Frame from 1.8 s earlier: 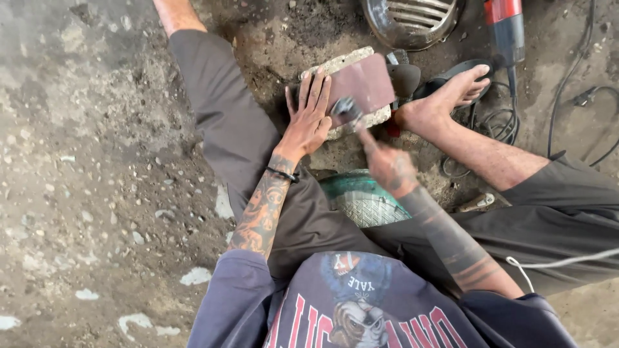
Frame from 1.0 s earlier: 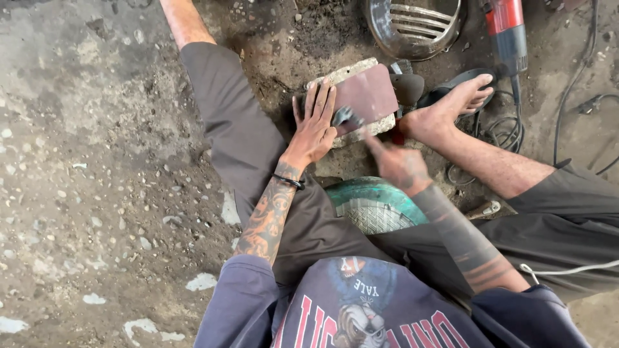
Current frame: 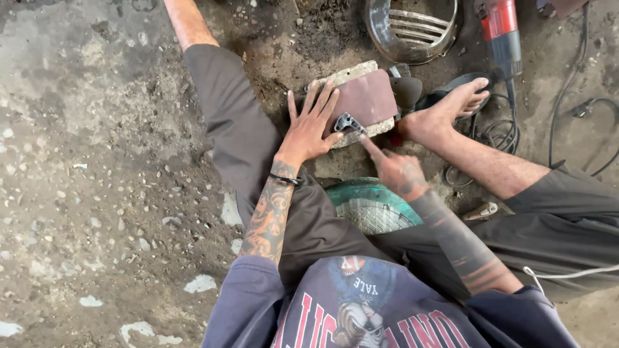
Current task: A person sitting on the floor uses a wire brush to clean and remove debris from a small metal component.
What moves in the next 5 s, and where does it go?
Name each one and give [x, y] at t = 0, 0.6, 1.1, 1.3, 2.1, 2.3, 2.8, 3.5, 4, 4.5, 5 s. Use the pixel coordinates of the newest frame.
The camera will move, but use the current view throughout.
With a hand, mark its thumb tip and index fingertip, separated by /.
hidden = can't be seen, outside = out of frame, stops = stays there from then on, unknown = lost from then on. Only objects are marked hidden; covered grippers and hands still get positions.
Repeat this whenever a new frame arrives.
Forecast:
metal brake lever: [356, 127] [381, 99] [378, 101] [365, 115] [368, 119] [349, 131] [348, 131] [383, 104] [381, 104] [370, 111] [363, 116]
right hand: [376, 161]/[364, 139] [389, 137]/[384, 110] [384, 139]/[382, 112] [378, 148]/[370, 129] [378, 153]/[372, 128] [369, 161]/[355, 140] [369, 164]/[357, 139] [387, 142]/[384, 114] [386, 141]/[382, 112] [379, 147]/[374, 119] [376, 149]/[370, 124]

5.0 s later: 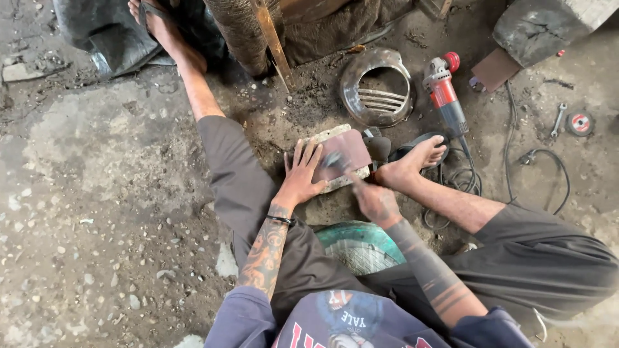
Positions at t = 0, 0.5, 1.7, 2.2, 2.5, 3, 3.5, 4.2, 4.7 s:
metal brake lever: [342, 166] [346, 165] [332, 181] [348, 181] [346, 182] [344, 178] [343, 167] stops
left hand: [327, 182]/[322, 146] [327, 182]/[322, 146] [326, 182]/[321, 146] [326, 178]/[321, 146] [328, 165]/[321, 146] [326, 168]/[322, 144] [323, 166]/[320, 144] [336, 144]/[328, 127] [329, 150]/[328, 128]
right hand: [356, 192]/[349, 173] [356, 190]/[348, 170] [350, 203]/[338, 187] [364, 193]/[356, 182] [363, 200]/[357, 183] [362, 197]/[356, 182] [352, 195]/[346, 182] [346, 189]/[344, 171] [349, 193]/[347, 177]

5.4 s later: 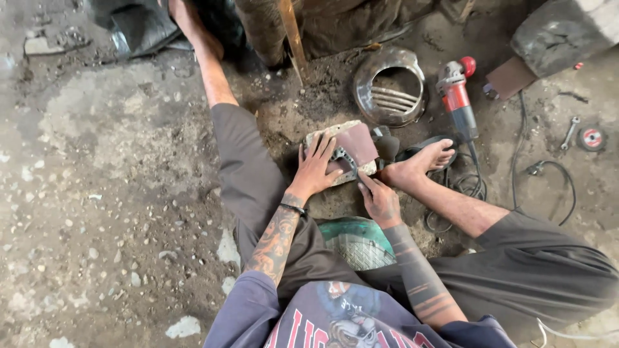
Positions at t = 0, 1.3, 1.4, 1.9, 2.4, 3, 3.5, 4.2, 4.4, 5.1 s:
metal brake lever: [351, 163] [365, 153] [345, 171] [347, 171] [348, 169] [363, 153] [366, 149] [361, 172] [360, 172] [366, 157]
reddish-brown sandpaper sheet: [346, 151] [345, 150] [345, 151] [347, 149] [347, 149] [345, 149] [345, 150] [333, 146] [336, 145] [331, 148]
left hand: [341, 170]/[335, 138] [341, 169]/[334, 137] [340, 171]/[335, 138] [341, 173]/[335, 137] [340, 172]/[334, 136] [341, 173]/[334, 137] [341, 174]/[334, 136] [325, 153]/[326, 129] [345, 145]/[328, 121] [341, 159]/[338, 126]
right hand: [359, 185]/[358, 171] [372, 176]/[370, 160] [357, 188]/[350, 174] [360, 186]/[354, 174] [363, 187]/[358, 176] [372, 174]/[370, 160] [375, 172]/[372, 157] [379, 179]/[371, 169] [373, 183]/[369, 174] [383, 164]/[384, 155]

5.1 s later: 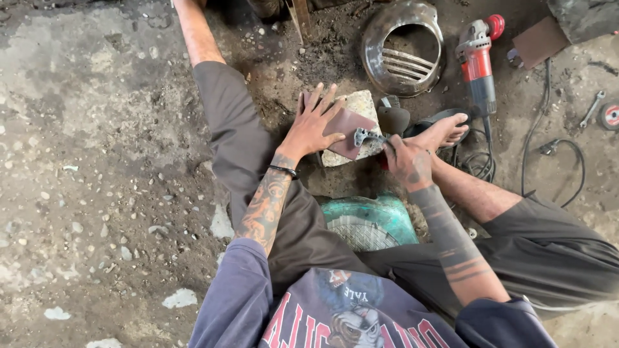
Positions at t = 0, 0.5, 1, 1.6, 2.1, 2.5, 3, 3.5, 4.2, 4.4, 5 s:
metal brake lever: [374, 137] [379, 135] [367, 147] [361, 142] [361, 144] [362, 152] [361, 141] [362, 140] [363, 123] [374, 140] [388, 168]
left hand: [346, 138]/[344, 100] [347, 135]/[345, 99] [348, 133]/[346, 99] [345, 125]/[345, 97] [342, 125]/[346, 98] [339, 128]/[347, 96] [339, 128]/[347, 96] [340, 128]/[346, 97] [336, 127]/[347, 97] [335, 128]/[345, 98] [342, 129]/[354, 113]
right hand: [394, 146]/[395, 136] [387, 146]/[399, 147] [370, 162]/[383, 162] [367, 174]/[366, 149] [366, 179]/[363, 154] [373, 189]/[366, 161] [369, 178]/[363, 150] [372, 175]/[364, 147] [367, 155]/[364, 129] [387, 160]/[377, 138] [409, 193]/[391, 169]

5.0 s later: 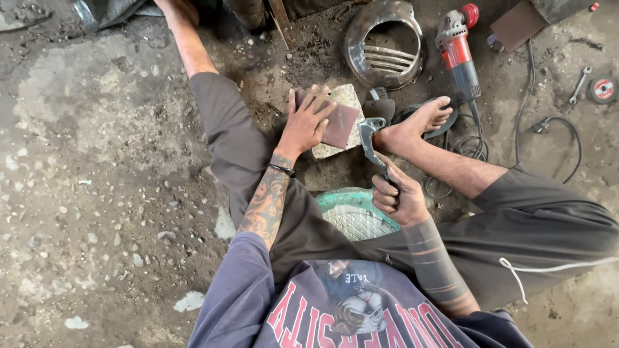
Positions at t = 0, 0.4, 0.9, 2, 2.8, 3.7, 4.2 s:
metal brake lever: [369, 149] [365, 140] [362, 123] [358, 132] [356, 130] [351, 132] [344, 133]
right hand: [391, 171]/[372, 150] [368, 157]/[368, 138] [404, 112]/[422, 119] [372, 150]/[358, 139] [376, 140]/[363, 129] [372, 139]/[359, 131] [368, 140]/[359, 137]

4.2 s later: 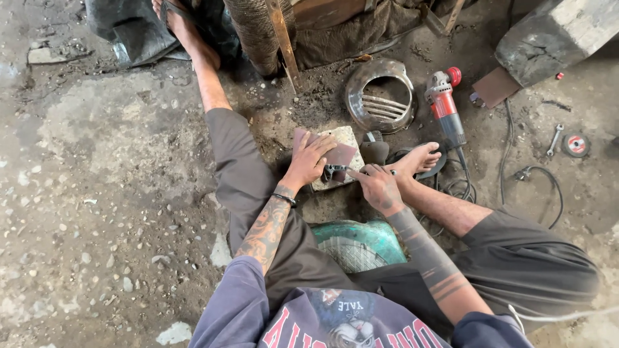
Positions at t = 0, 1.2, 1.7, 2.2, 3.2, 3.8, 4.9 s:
metal brake lever: [341, 169] [356, 154] [353, 157] [351, 162] [342, 175] [341, 175] [358, 159]
right hand: [363, 176]/[356, 173] [367, 170]/[363, 166] [367, 171]/[360, 167] [366, 174]/[364, 173] [360, 181]/[356, 179] [359, 182]/[356, 182] [367, 170]/[368, 166]

